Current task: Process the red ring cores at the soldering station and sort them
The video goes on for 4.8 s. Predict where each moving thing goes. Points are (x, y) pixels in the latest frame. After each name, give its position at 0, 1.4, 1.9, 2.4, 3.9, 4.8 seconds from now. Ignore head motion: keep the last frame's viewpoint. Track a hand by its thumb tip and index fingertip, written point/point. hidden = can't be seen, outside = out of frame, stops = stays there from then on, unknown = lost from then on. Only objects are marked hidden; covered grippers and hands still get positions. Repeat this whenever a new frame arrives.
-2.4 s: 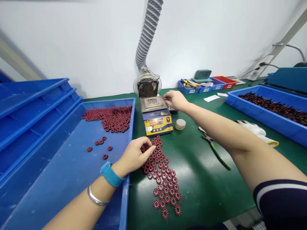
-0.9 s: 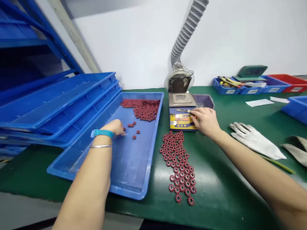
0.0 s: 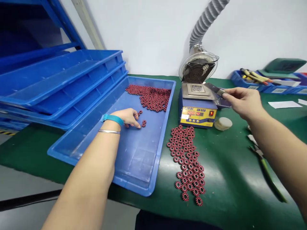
flat metal scraper: (214, 89) hidden (212, 138) (212, 138) (206, 137) (218, 80)
red ring core: (137, 117) (189, 126) (213, 85) (206, 82) hidden hidden
left hand: (140, 128)/(138, 122) (188, 126)/(184, 130) (189, 144)/(185, 143) (187, 144)/(184, 142) (176, 121)/(169, 121) (150, 123)/(147, 118)
right hand: (222, 95)/(221, 94) (191, 126)/(188, 120) (213, 87)/(214, 83) (208, 86)/(206, 84) (204, 144)/(207, 138) (217, 80)/(219, 80)

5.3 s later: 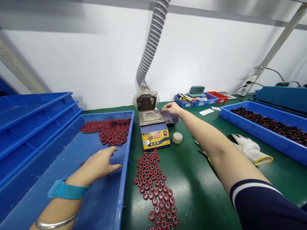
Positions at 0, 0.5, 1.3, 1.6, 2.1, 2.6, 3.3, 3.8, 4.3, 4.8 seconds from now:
flat metal scraper: (161, 111) (160, 111) (155, 111) (155, 113) (160, 111) (160, 113) (156, 115) (158, 116) (177, 114) (158, 125)
right hand: (162, 111)/(162, 110) (161, 111)/(161, 111) (156, 112)/(157, 111) (157, 113)/(156, 112) (162, 111)/(161, 111) (161, 114)/(162, 113) (157, 116)/(159, 116) (161, 115)/(162, 115) (178, 114)/(176, 115) (162, 126)/(160, 125)

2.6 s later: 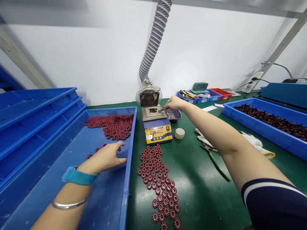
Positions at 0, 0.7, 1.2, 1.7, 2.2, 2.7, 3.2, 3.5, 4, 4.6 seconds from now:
flat metal scraper: (163, 109) (159, 111) (161, 111) (179, 110) (160, 120) stops
pile of red ring cores: (159, 182) (159, 182) (159, 182) (159, 182) (159, 182) (159, 182) (160, 178) (161, 177) (159, 170) (161, 165)
left hand: (125, 158)/(124, 144) (125, 158)/(125, 144) (125, 159)/(125, 144) (125, 158)/(125, 145) (128, 158)/(124, 146) (127, 159)/(124, 146) (132, 156)/(125, 146) (133, 157)/(125, 147) (134, 157)/(126, 148) (135, 156)/(127, 149)
right hand: (164, 109)/(165, 108) (160, 112)/(162, 111) (164, 111)/(165, 111) (181, 110)/(179, 111) (165, 121)/(163, 120) outside/(192, 219) (172, 202)/(184, 193) outside (160, 229)/(150, 210) outside/(131, 226)

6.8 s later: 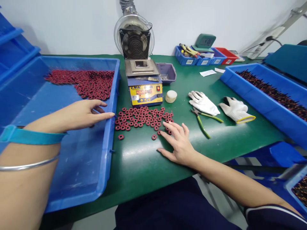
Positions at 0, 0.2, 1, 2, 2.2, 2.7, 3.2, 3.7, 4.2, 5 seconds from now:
red ring core: hidden hidden (146, 115) (142, 56) (142, 59) (142, 56) (142, 75) (141, 109) (147, 62) (140, 67)
left hand: (113, 115)/(104, 107) (113, 115)/(105, 108) (145, 114)/(144, 113) (145, 132)/(145, 129) (146, 133)/(146, 130) (146, 134)/(146, 130) (142, 114)/(139, 112) (145, 108)/(138, 109) (147, 112)/(140, 114) (148, 117)/(141, 120)
right hand: (159, 149)/(160, 134) (161, 141)/(164, 133) (141, 119)/(142, 115) (140, 55)/(138, 53) (140, 58)/(138, 57) (138, 56)/(137, 54) (132, 67)/(133, 64) (141, 109)/(133, 106) (146, 63)/(144, 61) (138, 60)/(139, 61)

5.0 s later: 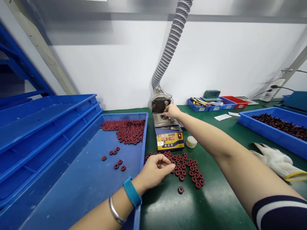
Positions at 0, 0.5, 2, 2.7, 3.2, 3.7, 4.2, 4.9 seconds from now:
red ring core: (163, 116) (168, 122) (132, 151) stops
red ring core: hidden hidden (202, 181) (170, 167) (176, 128) (167, 108) (165, 111) (165, 109)
left hand: (178, 166)/(170, 167) (175, 158)/(167, 155) (149, 146)/(144, 142) (173, 159)/(164, 171) (162, 147)/(158, 161) (173, 159)/(167, 165) (174, 161)/(168, 167) (174, 161)/(169, 162)
right hand: (164, 114)/(164, 114) (165, 124)/(166, 124) (202, 185)/(203, 181) (170, 172)/(169, 166) (174, 133)/(172, 128) (168, 109)/(169, 108) (164, 113)/(166, 106) (163, 110)/(166, 111)

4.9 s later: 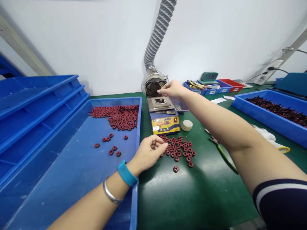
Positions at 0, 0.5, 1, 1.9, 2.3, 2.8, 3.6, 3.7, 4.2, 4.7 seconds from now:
red ring core: (160, 91) (170, 144) (171, 148) (170, 149) (169, 150) (170, 150) (171, 150) (170, 149) (170, 149) (171, 152)
left hand: (170, 144)/(164, 146) (174, 145)/(167, 142) (174, 144)/(167, 148) (175, 149)/(169, 151) (172, 147)/(168, 147) (173, 147)/(167, 149) (165, 142)/(160, 142) (171, 148)/(166, 145) (172, 150)/(169, 153) (171, 152)/(168, 156)
right hand: (157, 92)/(161, 94) (167, 151)/(171, 145) (168, 155)/(173, 148) (169, 149)/(171, 149) (170, 150)/(171, 151) (170, 150)/(171, 152) (172, 150)/(172, 151) (171, 149)/(171, 150) (172, 151)/(172, 153) (172, 152)/(174, 154)

